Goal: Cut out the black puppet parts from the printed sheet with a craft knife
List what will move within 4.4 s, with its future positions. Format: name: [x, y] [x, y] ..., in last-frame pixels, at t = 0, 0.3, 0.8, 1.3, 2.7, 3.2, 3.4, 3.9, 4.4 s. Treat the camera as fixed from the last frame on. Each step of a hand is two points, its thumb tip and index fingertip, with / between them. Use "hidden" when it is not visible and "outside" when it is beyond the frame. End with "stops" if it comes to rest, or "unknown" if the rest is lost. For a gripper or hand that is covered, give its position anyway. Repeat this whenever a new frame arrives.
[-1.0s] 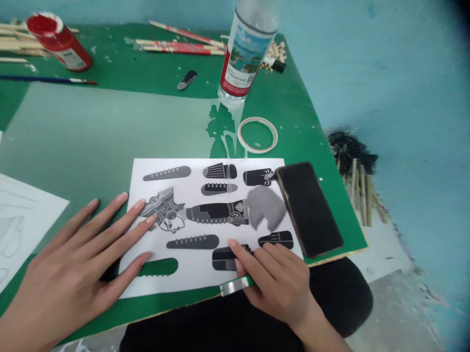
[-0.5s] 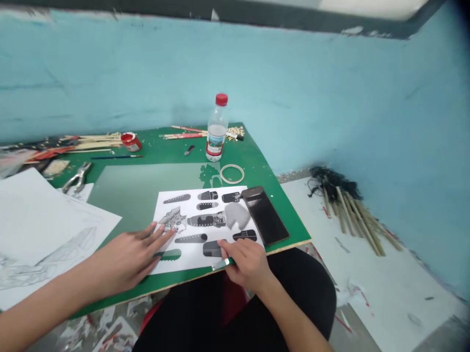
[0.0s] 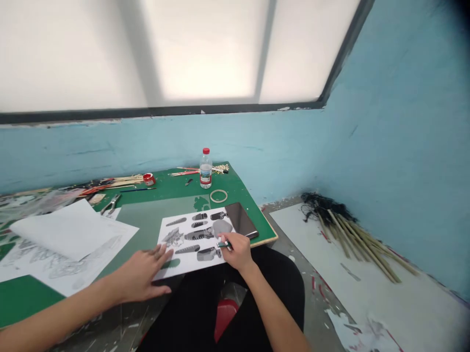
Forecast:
green craft knife: [225, 244] [217, 239] [216, 238] [214, 236] hidden hidden [205, 189] [212, 203] [210, 198]
translucent plastic sheet: [151, 227] [151, 227] [151, 227] [148, 227] [54, 260] [162, 252] [182, 261] [207, 268] [221, 263]
left hand: [164, 281]/[172, 256] [155, 281]/[163, 265] [161, 270]/[166, 255] [163, 266]/[167, 252] [80, 190]/[119, 178] [143, 181]/[164, 176] [167, 186]/[178, 178] [154, 206]/[158, 203] [155, 243]/[167, 238]

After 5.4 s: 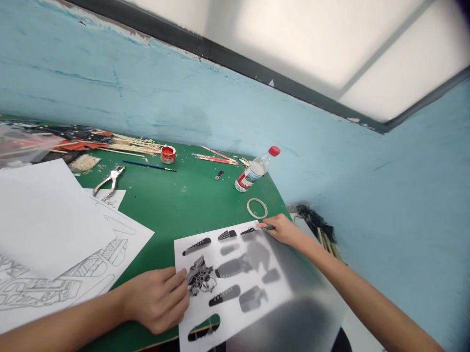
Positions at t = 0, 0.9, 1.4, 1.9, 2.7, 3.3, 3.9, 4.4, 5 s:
green craft knife: [267, 228] [250, 211] [251, 218] [249, 211] stops
translucent plastic sheet: [257, 298] [244, 282] [237, 274] [237, 259] stops
left hand: [189, 302]/[189, 299] [172, 267]/[185, 242] [170, 263]/[183, 238] [177, 262]/[187, 238] stops
right hand: [259, 229]/[258, 223] [246, 211]/[249, 206] [245, 215]/[250, 214] [243, 203]/[251, 209] stops

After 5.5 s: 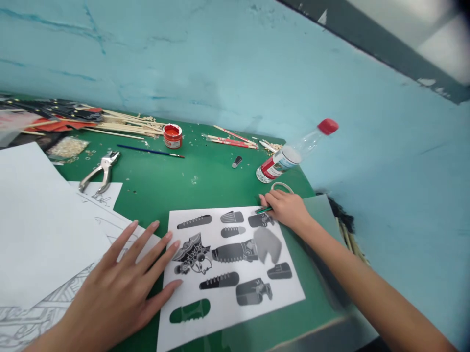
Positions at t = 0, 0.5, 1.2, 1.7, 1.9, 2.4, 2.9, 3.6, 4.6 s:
green craft knife: [264, 209] [280, 231] hidden hidden hidden [235, 205] [239, 197] [234, 196] [240, 203]
printed sheet with black puppet parts: [226, 262] [226, 262] [213, 249] [197, 252] [188, 253] [187, 262] [185, 272] stops
translucent plastic sheet: [257, 284] [257, 333] hidden hidden hidden [209, 335] [195, 314] [203, 294] [192, 345]
left hand: [182, 281]/[185, 242] [165, 260]/[184, 233] [180, 215]/[178, 203] unknown
right hand: [261, 197]/[270, 203] [276, 223]/[282, 217] unknown

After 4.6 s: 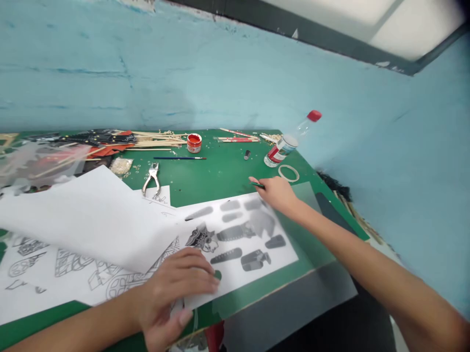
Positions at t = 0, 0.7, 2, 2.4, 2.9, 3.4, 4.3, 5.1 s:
green craft knife: [259, 186] [257, 186] [258, 186] [255, 186] [256, 188] [227, 237] [230, 236] [236, 239]
translucent plastic sheet: [261, 269] [262, 256] [260, 251] [259, 250] [259, 248] [262, 239] stops
left hand: [197, 303]/[221, 287] [206, 274]/[225, 249] [209, 274]/[228, 249] [209, 274]/[227, 250] [209, 271]/[223, 244] [211, 272]/[223, 249] stops
right hand: [252, 187]/[259, 187] [250, 186]/[254, 183] [249, 184]/[258, 187] [248, 180]/[257, 186] [248, 179]/[255, 188] [235, 230]/[206, 217] [233, 220]/[207, 219] [234, 222]/[217, 219]

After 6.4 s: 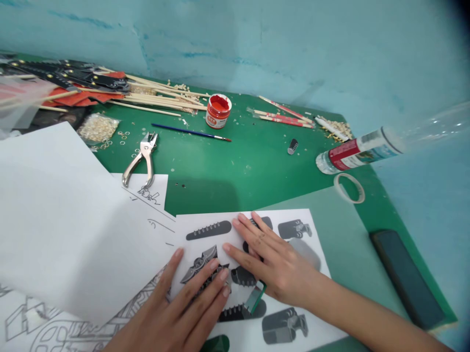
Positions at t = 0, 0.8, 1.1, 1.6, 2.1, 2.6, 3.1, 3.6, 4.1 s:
left hand: [211, 344]/[228, 297] [213, 337]/[231, 292] [216, 345]/[228, 296] [220, 349]/[230, 295] [223, 350]/[230, 296] [223, 349]/[230, 294] [223, 348]/[230, 294] [224, 345]/[231, 292] [221, 349]/[230, 297]

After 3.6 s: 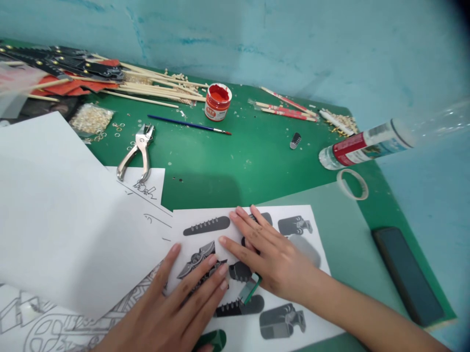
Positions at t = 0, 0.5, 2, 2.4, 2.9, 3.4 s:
green craft knife: [250, 287] [250, 288] [251, 289] [244, 282] [227, 255] hidden
left hand: [221, 339]/[229, 287] [218, 343]/[228, 292] [212, 337]/[227, 293] [203, 333]/[221, 275] [211, 296]/[221, 257] [209, 299]/[221, 266]
right hand: [253, 247]/[222, 241] [251, 247]/[222, 240] [254, 249]/[223, 240] [248, 254]/[224, 228] [227, 251]/[214, 229] [224, 257]/[217, 235]

